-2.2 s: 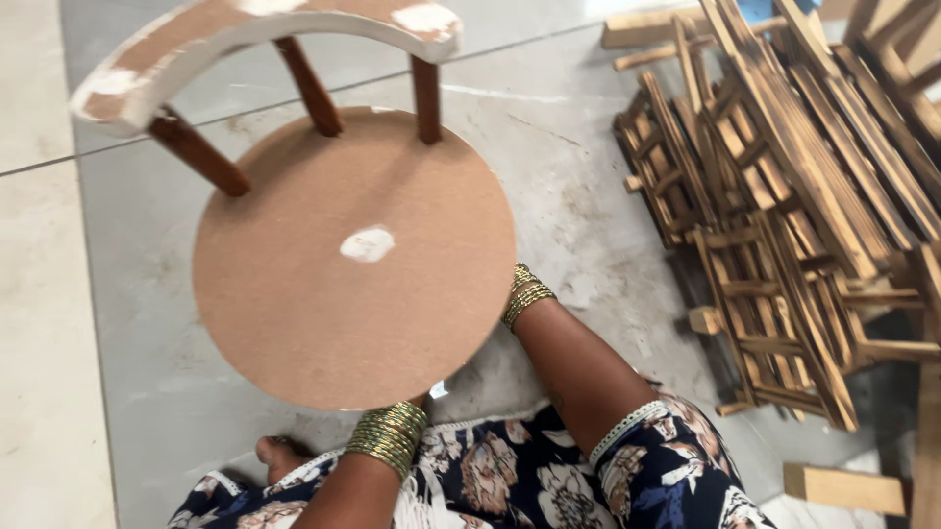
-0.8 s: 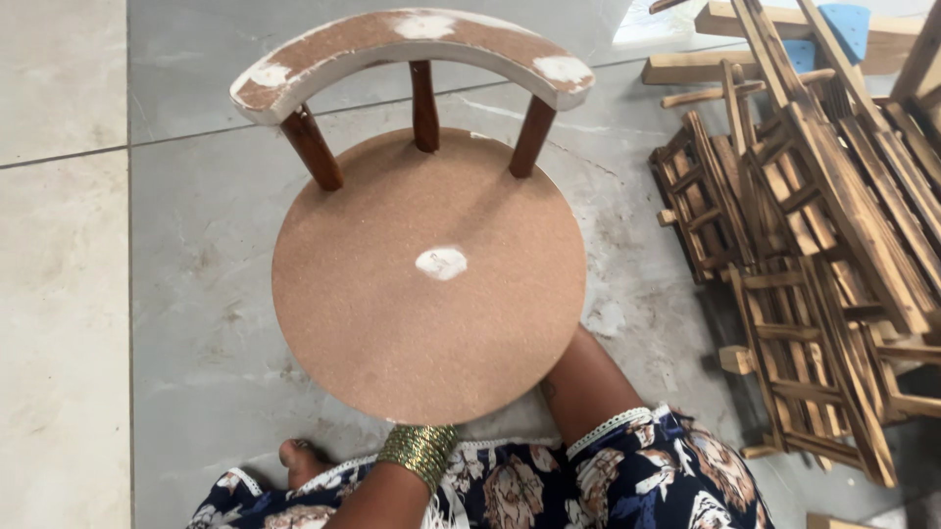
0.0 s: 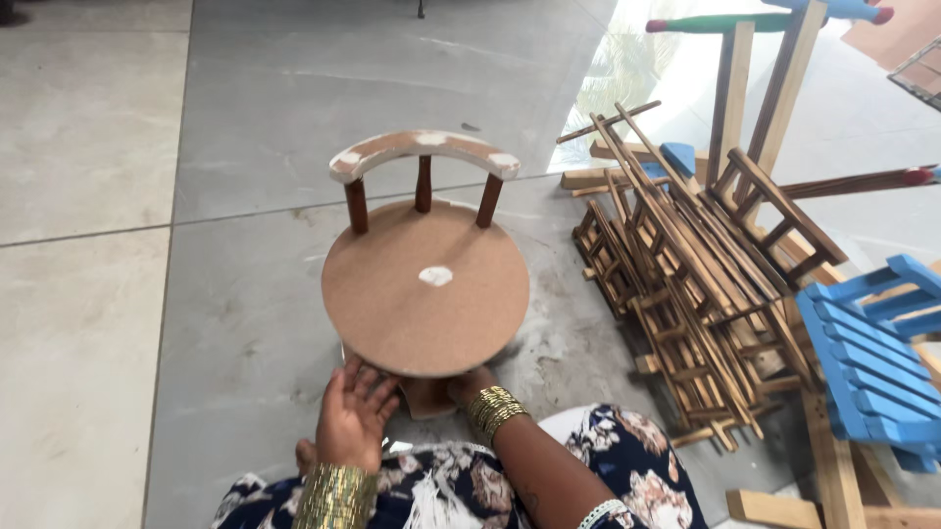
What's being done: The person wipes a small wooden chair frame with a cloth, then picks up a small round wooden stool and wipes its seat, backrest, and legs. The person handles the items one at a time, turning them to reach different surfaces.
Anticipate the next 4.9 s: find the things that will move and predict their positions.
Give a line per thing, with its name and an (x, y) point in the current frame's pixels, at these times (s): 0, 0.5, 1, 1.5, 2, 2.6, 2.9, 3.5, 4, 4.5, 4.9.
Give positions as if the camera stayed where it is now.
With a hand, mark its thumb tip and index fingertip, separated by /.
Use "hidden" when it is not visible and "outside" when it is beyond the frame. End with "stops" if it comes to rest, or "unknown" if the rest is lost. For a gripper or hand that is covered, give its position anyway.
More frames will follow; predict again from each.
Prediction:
small round wooden stool with curved backrest: (434, 276) (447, 274) (446, 278) (447, 277) (440, 278) (448, 278) (439, 280) (440, 283) (441, 283) (410, 295) (396, 311)
light grey wiping cloth: hidden (443, 455) (468, 311) (377, 320) (465, 264) (483, 317) (467, 259) (438, 224) (472, 316) (472, 342) (472, 360)
left hand: (338, 373)/(366, 355) (367, 345)/(374, 337) (384, 342)/(378, 324) (365, 343)/(378, 324) (386, 343)/(379, 317) (379, 346)/(382, 324) (374, 348)/(384, 327) (410, 355)/(408, 342) (416, 378)/(395, 340) (434, 353)/(413, 315) (441, 373)/(419, 336)
right hand: (443, 368)/(452, 338) (491, 444)/(458, 432) (488, 327)/(500, 280) (390, 361)/(364, 324) (472, 261)/(477, 224) (489, 342)/(483, 303) (478, 250)/(486, 229) (438, 223)/(457, 207) (507, 342)/(485, 305) (484, 339)/(484, 320) (473, 327)/(457, 325)

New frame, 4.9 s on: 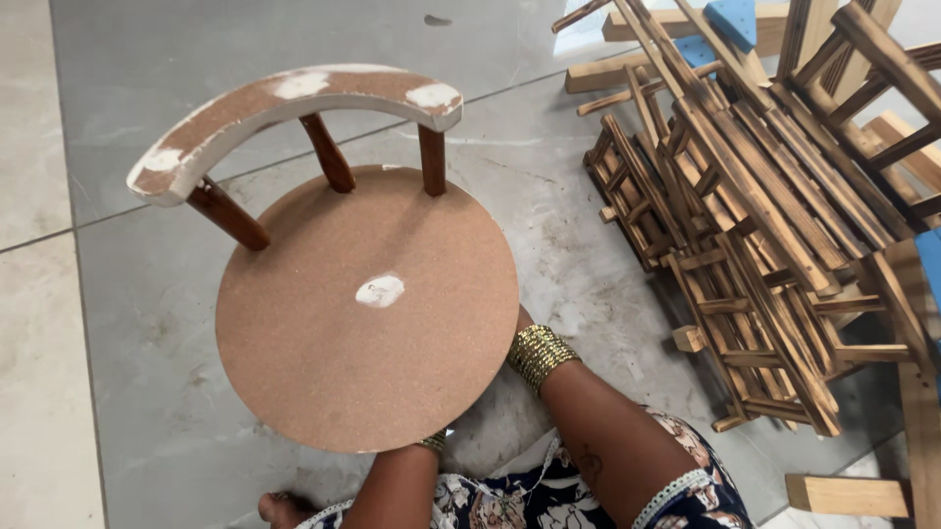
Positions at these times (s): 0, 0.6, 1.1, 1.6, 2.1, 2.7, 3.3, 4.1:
small round wooden stool with curved backrest: (378, 292) (331, 288) (257, 296) (247, 294) (264, 290) (315, 305) (282, 308) (159, 321)
light grey wiping cloth: (478, 331) (483, 347) (475, 333) (433, 300) (496, 268) (522, 311) (462, 296) (462, 309)
left hand: (441, 358)/(411, 316) (385, 356)/(357, 316) (341, 339)/(316, 305) (346, 330)/(336, 300) (363, 339)/(348, 302) (412, 360)/(379, 308) (383, 351)/(343, 313) (274, 347)/(284, 303)
right hand: (477, 286)/(459, 283) (474, 311)/(474, 284) (489, 287)/(483, 266) (482, 324)/(479, 335) (547, 254)/(523, 243) (433, 330)/(415, 290) (468, 331)/(455, 297) (484, 333)/(467, 311)

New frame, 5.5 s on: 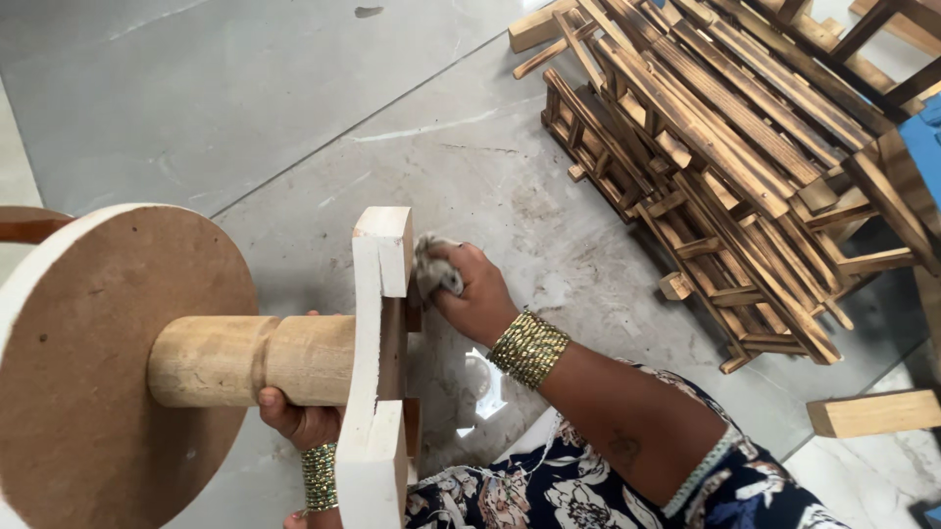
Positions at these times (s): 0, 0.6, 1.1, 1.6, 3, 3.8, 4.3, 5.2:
small round wooden stool with curved backrest: (176, 361) (176, 362) (176, 369) (146, 379) (148, 372) (284, 328) (357, 320) (364, 302)
light grey wiping cloth: (435, 266) (421, 277) (383, 323) (395, 447) (435, 296) (480, 239) (497, 229) (514, 218)
left hand: (265, 396)/(296, 324) (260, 402)/(299, 325) (255, 416)/(293, 333) (237, 413)/(275, 333) (246, 422)/(293, 324) (367, 357)/(315, 333) (401, 365)/(355, 340) (389, 344)/(350, 322)
right hand: (435, 287)/(422, 245) (429, 290)/(403, 252) (396, 356)/(372, 324) (431, 469)/(395, 473) (459, 279)/(446, 239) (507, 247)/(492, 226) (502, 239)/(491, 217) (525, 223)/(512, 206)

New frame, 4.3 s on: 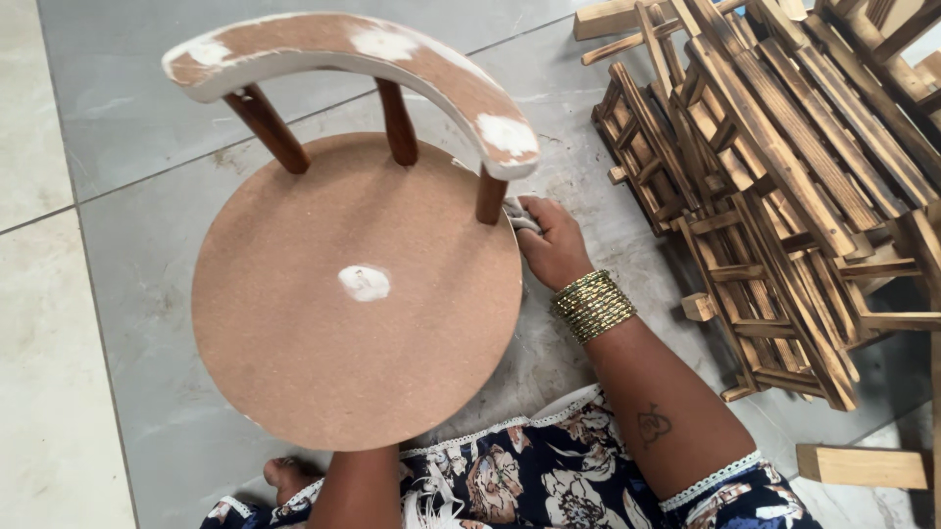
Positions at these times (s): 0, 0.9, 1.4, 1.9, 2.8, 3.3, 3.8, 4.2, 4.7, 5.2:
small round wooden stool with curved backrest: (363, 282) (372, 266) (360, 260) (369, 243) (383, 261) (350, 246) (365, 260) (379, 237) (381, 239) (391, 237)
light grey wiping cloth: (520, 217) (538, 210) (527, 253) (536, 242) hidden hidden hidden (464, 390) (555, 261) (517, 298)
left hand: (400, 336)/(357, 301) (391, 313)/(354, 283) (372, 307)/(339, 276) (423, 303)/(394, 275) (483, 312)/(462, 282) (407, 313)/(385, 286) (377, 313)/(355, 289) (416, 355)/(399, 324) (381, 339)/(327, 295) (404, 322)/(390, 280)
right hand: (524, 230)/(517, 205) (549, 218)/(538, 198) (537, 263)/(538, 218) (524, 259)/(529, 240) (504, 191)/(499, 192) (470, 298)/(440, 278) (422, 383)/(406, 351) (475, 344)/(443, 341) (563, 277)/(592, 228) (508, 329)/(500, 313)

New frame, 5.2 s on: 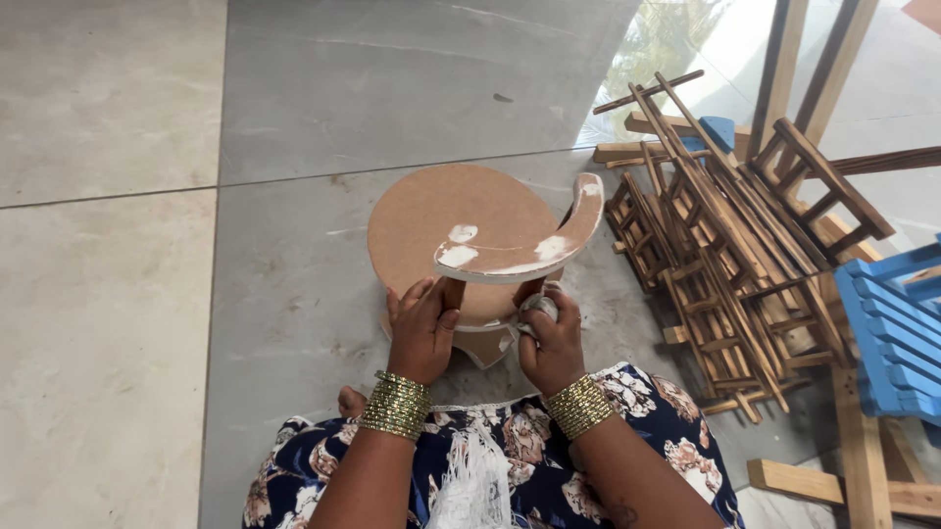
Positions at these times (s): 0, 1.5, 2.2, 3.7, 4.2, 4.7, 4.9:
light grey wiping cloth: (540, 310) (529, 303) (529, 310) (478, 318) (461, 319) (549, 316) (564, 289)
left hand: (455, 309)/(449, 277) (452, 329)/(432, 298) (456, 329)/(437, 296) (456, 348)/(442, 285) (450, 343)/(437, 289) (457, 329)/(434, 300) (456, 328)/(436, 300)
right hand: (528, 336)/(525, 319) (523, 312)/(531, 296) (518, 324)/(518, 306) (479, 353)/(469, 318) (460, 350)/(455, 318) (554, 335)/(549, 314) (550, 312)/(554, 287)

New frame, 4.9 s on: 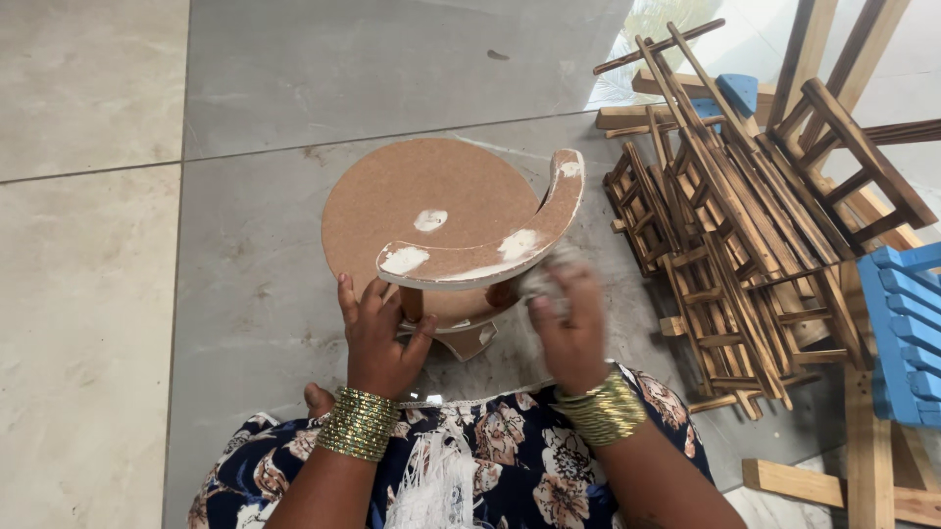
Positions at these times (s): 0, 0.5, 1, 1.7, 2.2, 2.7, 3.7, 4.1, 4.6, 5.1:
light grey wiping cloth: (550, 279) (574, 283) (536, 299) (564, 268) (545, 231) (547, 275) (504, 337) (556, 312) (572, 312) (454, 243)
left hand: (433, 320)/(412, 289) (431, 323)/(412, 290) (426, 323)/(407, 291) (422, 328)/(404, 301) (421, 328)/(401, 310) (407, 326)/(390, 317) (417, 318)/(401, 289) (429, 314)/(412, 285) (436, 307)/(414, 275) (427, 303)/(418, 276)
right hand: (535, 304)/(540, 276) (569, 290)/(575, 268) (530, 320)/(527, 292) (557, 283)/(558, 262) (517, 233)/(514, 214) (527, 298)/(529, 283) (478, 350)/(514, 297) (539, 301)/(587, 276) (552, 322)/(551, 301) (411, 300)/(418, 243)

